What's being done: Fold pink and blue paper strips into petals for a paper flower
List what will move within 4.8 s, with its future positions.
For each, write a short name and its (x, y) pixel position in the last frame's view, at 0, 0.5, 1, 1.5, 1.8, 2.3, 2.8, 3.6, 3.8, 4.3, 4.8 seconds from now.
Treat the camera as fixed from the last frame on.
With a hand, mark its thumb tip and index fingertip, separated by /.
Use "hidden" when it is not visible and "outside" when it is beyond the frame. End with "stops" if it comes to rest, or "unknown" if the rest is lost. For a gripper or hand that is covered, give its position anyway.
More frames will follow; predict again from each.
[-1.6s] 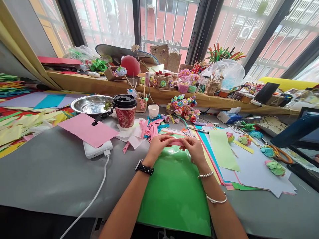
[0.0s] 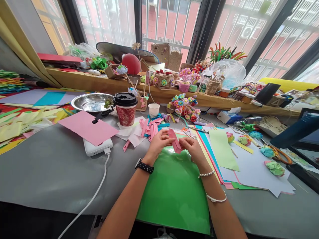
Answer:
left hand: (177, 139)/(171, 132) (181, 143)/(176, 135) (179, 141)/(172, 133) (177, 139)/(170, 132) (176, 140)/(169, 133) (175, 138)/(167, 132) (172, 135)/(163, 130) (173, 136)/(165, 128) (175, 138)/(166, 125) (173, 135)/(167, 126) (175, 139)/(169, 131)
right hand: (180, 140)/(178, 145) (180, 139)/(179, 143) (179, 141)/(176, 142) (178, 143)/(175, 146) (176, 145)/(174, 149) (176, 145)/(174, 149) (178, 141)/(175, 146) (176, 144)/(175, 148) (175, 144)/(174, 147) (178, 141)/(178, 143) (179, 140)/(177, 139)

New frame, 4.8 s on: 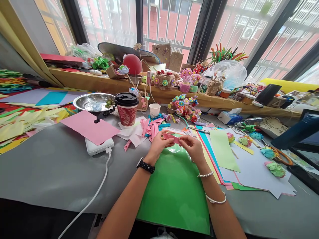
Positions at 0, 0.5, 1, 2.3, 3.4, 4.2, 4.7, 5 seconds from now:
folded pink paper strip: (174, 139) (174, 138) (174, 136) (180, 140) (175, 137) (172, 137) (152, 127) (151, 126)
left hand: (176, 139)/(170, 131) (172, 137)/(171, 132) (176, 138)/(172, 133) (180, 142)/(179, 144) (174, 133)/(173, 137) (178, 138)/(176, 142) (156, 125)/(157, 132) (152, 127)/(152, 117)
right hand: (180, 140)/(178, 139) (181, 141)/(176, 139) (178, 141)/(177, 138) (187, 135)/(186, 136) (179, 142)/(177, 142) (177, 144)/(176, 147) (179, 140)/(177, 143) (175, 142)/(175, 145)

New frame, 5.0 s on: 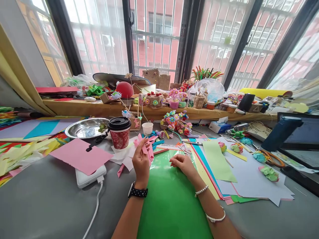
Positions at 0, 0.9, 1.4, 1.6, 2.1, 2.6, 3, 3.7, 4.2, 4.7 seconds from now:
folded pink paper strip: (144, 147) (153, 152) (155, 149) (159, 149) (171, 150) (175, 153) (176, 156) (180, 157) (179, 156) (179, 152)
folded pink paper strip: (160, 151) (160, 151) (160, 151) (160, 151) hidden hidden hidden (172, 150) (174, 148) (177, 148)
left hand: (146, 148)/(145, 138) (156, 155)/(160, 147) (158, 148)/(156, 156) (161, 151)/(155, 154) (171, 153)/(169, 155) (175, 156)/(176, 155) (177, 157)/(178, 160) (169, 155)/(168, 156) (169, 153)/(168, 154) (173, 153)/(173, 153)
right hand: (170, 160)/(170, 163) (168, 160)/(168, 165) (170, 158)/(169, 162) (171, 158)/(169, 161) (174, 153)/(171, 155) (177, 154)/(173, 152) (178, 152)/(176, 153) (180, 151)/(178, 153) (180, 151)/(179, 153) (183, 149)/(181, 150)

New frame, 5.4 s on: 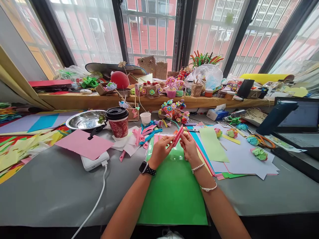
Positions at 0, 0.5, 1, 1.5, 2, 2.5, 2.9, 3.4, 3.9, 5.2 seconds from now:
folded pink paper strip: (178, 137) (174, 137) (173, 138) (172, 139) (172, 140) (170, 142) (170, 141) (170, 143) (171, 141) (174, 136)
folded pink paper strip: (177, 136) (174, 137) (173, 138) (172, 139) (172, 140) (170, 142) (170, 141) (170, 143) (171, 141) (174, 136)
left hand: (173, 144)/(176, 137) (174, 142)/(174, 137) (173, 142)/(173, 137) (172, 141)/(173, 139) (172, 140)/(173, 136) (171, 139)/(171, 135) (172, 140)/(171, 130) (172, 141)/(172, 135) (171, 142)/(175, 142) (173, 143)/(174, 138)
right hand: (181, 134)/(181, 135) (175, 137)/(176, 137) (174, 139)/(174, 136) (174, 139)/(173, 138) (174, 138)/(173, 139) (173, 140)/(170, 140) (173, 140)/(171, 141) stops

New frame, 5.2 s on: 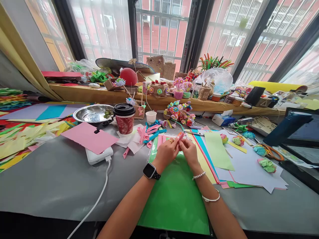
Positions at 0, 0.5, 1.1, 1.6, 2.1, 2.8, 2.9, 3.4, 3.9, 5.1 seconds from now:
folded pink paper strip: (179, 137) (179, 140) (178, 141) (179, 140) (177, 142) (176, 142) (176, 141) (176, 142) (176, 141) (175, 144)
folded pink paper strip: (179, 137) (179, 140) (178, 141) (179, 140) (177, 142) (176, 142) (176, 141) (176, 142) (176, 141) (175, 144)
folded pink paper strip: (160, 140) (161, 140) (164, 135) (175, 140) (174, 143) (174, 141) (175, 141) (176, 141) (176, 141) (175, 144)
left hand: (178, 145)/(179, 140) (161, 144)/(159, 137) (162, 139)/(163, 138) (174, 143)/(180, 135) (176, 144)/(176, 138) (174, 142)/(177, 139) (175, 141)/(177, 138) (176, 142)/(178, 140) (177, 143)/(180, 139) (179, 144)/(180, 140)
right hand: (179, 141)/(178, 143) (180, 139)/(180, 142) (179, 140)/(178, 143) (180, 139)/(178, 139) (179, 139)/(176, 140) (177, 142)/(175, 143) (177, 142)/(176, 142) (178, 141)/(178, 138) (181, 142)/(177, 136) (179, 142)/(176, 140)

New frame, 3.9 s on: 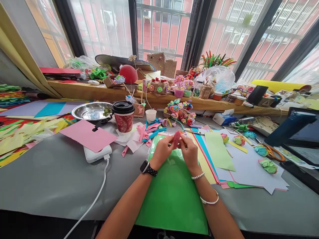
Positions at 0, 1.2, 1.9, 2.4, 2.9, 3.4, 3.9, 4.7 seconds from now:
folded pink paper strip: (176, 140) (175, 143) (179, 144) (182, 140) (180, 142) (176, 148) (173, 149) (183, 147)
folded pink paper strip: (176, 140) (175, 143) (179, 144) (182, 140) (180, 142) (176, 146) (173, 149) (183, 147)
folded pink paper strip: (176, 140) (175, 143) (179, 144) (182, 140) (180, 142) (176, 146) (173, 149) (183, 147)
left hand: (176, 142)/(180, 138) (178, 143)/(180, 139) (180, 145)/(178, 151) (168, 136)/(170, 139) (170, 143)/(165, 142) (169, 145)/(165, 144) (169, 143)/(168, 145) (176, 145)/(178, 146)
right hand: (181, 141)/(177, 135) (179, 141)/(176, 139) (180, 140)/(180, 140) (184, 137)/(180, 139) (182, 137)/(177, 141) (175, 142)/(172, 146) (173, 145)/(171, 146) (180, 148)/(178, 146)

